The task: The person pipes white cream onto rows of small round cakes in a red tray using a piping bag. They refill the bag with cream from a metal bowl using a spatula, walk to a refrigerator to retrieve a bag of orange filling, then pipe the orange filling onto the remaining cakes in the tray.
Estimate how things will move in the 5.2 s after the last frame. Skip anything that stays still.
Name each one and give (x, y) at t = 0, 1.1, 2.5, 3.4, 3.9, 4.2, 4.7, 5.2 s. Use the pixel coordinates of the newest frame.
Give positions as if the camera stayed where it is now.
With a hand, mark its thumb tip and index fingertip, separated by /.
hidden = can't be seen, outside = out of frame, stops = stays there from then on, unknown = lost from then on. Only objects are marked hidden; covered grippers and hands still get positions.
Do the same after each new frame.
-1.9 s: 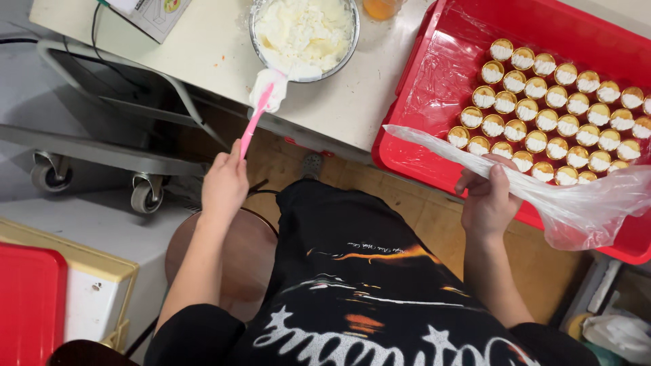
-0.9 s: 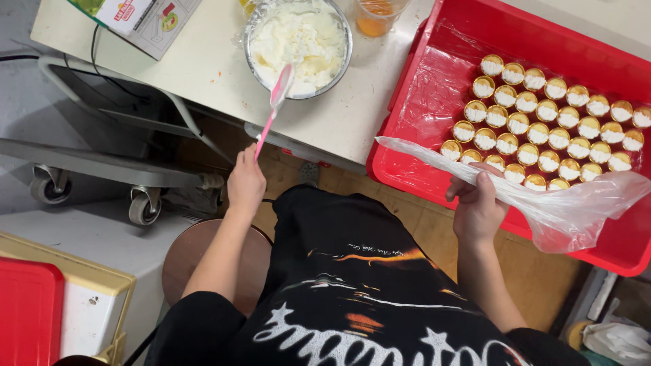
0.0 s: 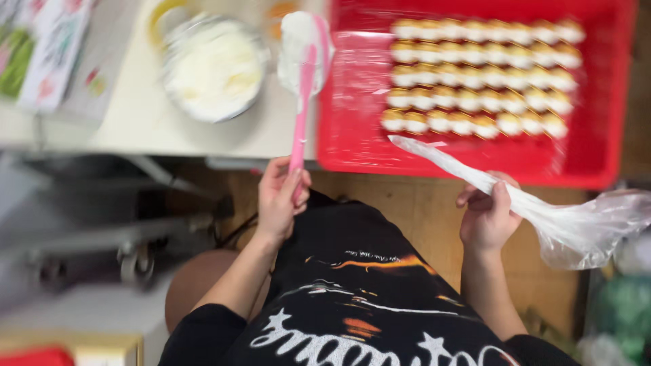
pink spatula: (304, 97) outside (247, 121) (358, 156) outside outside outside outside
clear plastic piping bag: (529, 206) outside (644, 162) outside outside outside outside outside
left hand: (297, 171)/(298, 162) (638, 188)/(640, 182) (258, 157)/(253, 157) (378, 202)/(374, 200) outside outside outside outside
right hand: (501, 184)/(492, 177) outside outside/(638, 167) outside outside outside outside outside

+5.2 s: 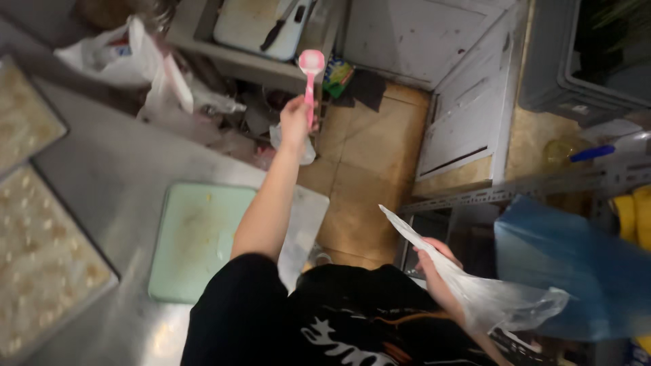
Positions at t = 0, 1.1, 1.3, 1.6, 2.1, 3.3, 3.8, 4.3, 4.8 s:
left hand: (307, 103)/(310, 100) (320, 251)/(316, 247) (320, 285)/(315, 281) outside outside outside outside outside outside
right hand: (421, 251)/(420, 239) (320, 181)/(313, 181) (337, 267)/(326, 272) outside outside outside outside outside outside

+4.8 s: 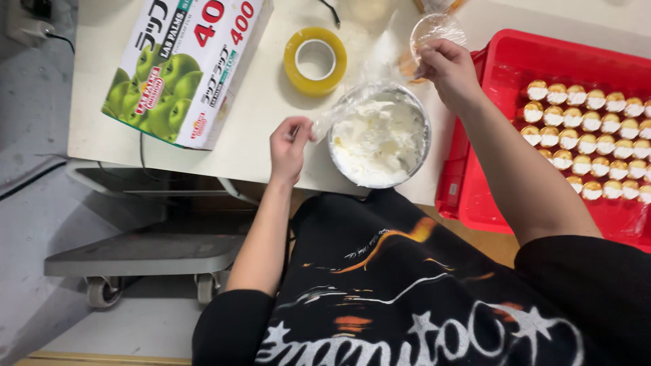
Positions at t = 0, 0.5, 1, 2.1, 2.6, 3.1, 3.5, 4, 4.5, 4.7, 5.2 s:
sheet of clear cling film: (364, 91) (378, 132) (365, 148) (372, 138) (371, 152) (371, 145) (371, 146) (374, 156) (372, 157) (374, 153) (372, 148)
left hand: (310, 124)/(312, 125) (342, 195)/(338, 194) (345, 197)/(341, 196) (314, 149)/(321, 152) (307, 186)/(316, 192) (326, 182)/(326, 181) (312, 175)/(308, 167) (353, 170)/(366, 163) (376, 110)/(376, 107) (377, 90)/(375, 90) (359, 80)/(360, 84)
right hand: (424, 54)/(421, 57) (447, 86)/(439, 84) (362, 149)/(357, 132) (417, 146)/(416, 141) (428, 186)/(427, 185) (430, 181)/(434, 179) (426, 193)/(437, 177) (396, 188)/(421, 176) (420, 174)/(415, 175) (433, 167)/(426, 168) (437, 149)/(431, 154)

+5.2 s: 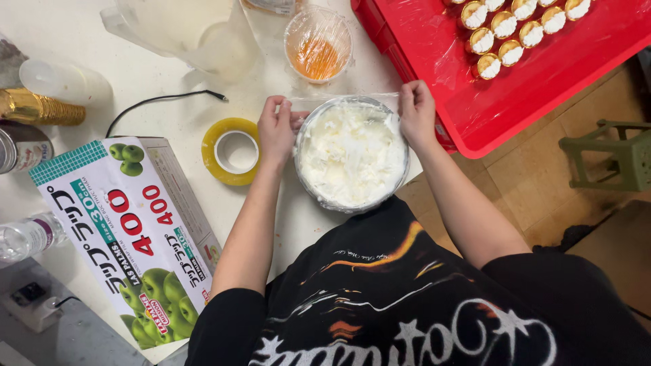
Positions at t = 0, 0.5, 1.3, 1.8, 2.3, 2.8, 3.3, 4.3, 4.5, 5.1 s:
sheet of clear cling film: (350, 145) (347, 153) (341, 148) (339, 153) (331, 165) (326, 164) (329, 161) (329, 161) (330, 161) (327, 156)
left hand: (287, 102)/(290, 102) (284, 117)/(289, 119) (286, 129)/(290, 132) (289, 122)/(279, 107) (298, 108)/(296, 121) (270, 202)/(268, 192) (306, 216)/(320, 214) (309, 216)/(314, 217) (309, 214)/(312, 218) (312, 208)/(317, 207)
right hand: (404, 88)/(403, 95) (375, 110)/(369, 114) (403, 167)/(403, 158) (394, 137)/(404, 116) (373, 111)/(357, 115) (391, 179)/(371, 182) (372, 208)/(364, 210) (362, 208)/(361, 209) (361, 208)/(361, 210) (365, 200)/(363, 200)

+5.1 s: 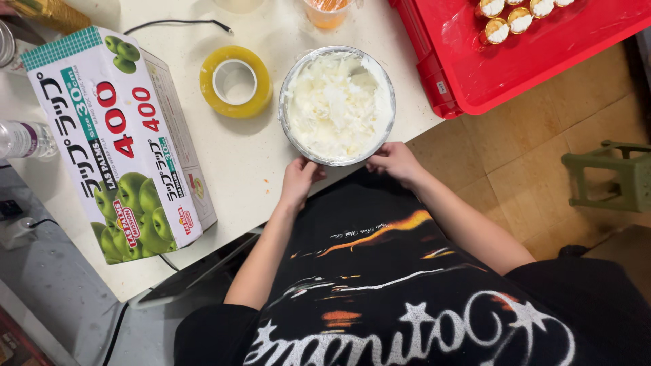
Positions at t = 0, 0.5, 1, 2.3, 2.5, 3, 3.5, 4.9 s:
metal bowl of white cream: (338, 106) (338, 101) (498, 82) outside outside outside outside hidden
sheet of clear cling film: (338, 108) (335, 103) (444, 85) outside outside outside outside hidden
dark glossy refrigerator door: hidden hidden hidden outside outside outside outside (423, 329)
left hand: (316, 160)/(321, 161) (284, 151)/(310, 146) (333, 115)/(359, 110) outside outside outside outside outside
right hand: (371, 159)/(369, 160) (404, 106)/(375, 115) (564, 93)/(493, 88) outside outside outside outside (625, 363)/outside

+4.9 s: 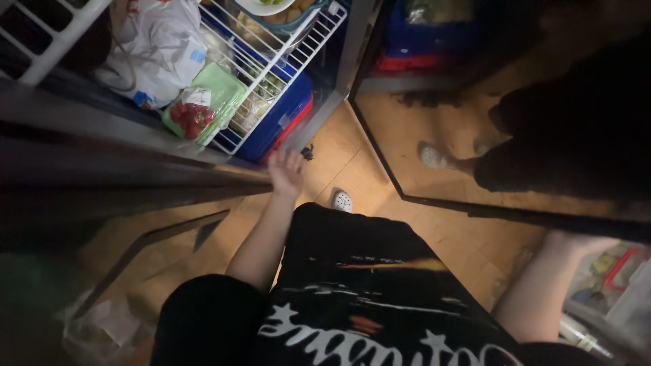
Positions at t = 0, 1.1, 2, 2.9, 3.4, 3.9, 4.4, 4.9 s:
dark glossy refrigerator door: (519, 117) (499, 118) (526, 88) stops
green grape piece: hidden hidden hidden hidden hidden hidden (260, 11) outside
left hand: (271, 147)/(284, 144) (287, 186)/(293, 182) outside/(239, 3) (263, 5)/(256, 7) (470, 80)/(486, 72) (319, 4)/(319, 7) (263, 23)/(258, 22) outside
right hand: (640, 216)/(624, 170) (462, 229)/(506, 242) (466, 165)/(474, 162) (419, 101)/(421, 100) (406, 104)/(406, 103) (413, 100)/(413, 102) (420, 96)/(420, 96) (424, 104)/(424, 103)

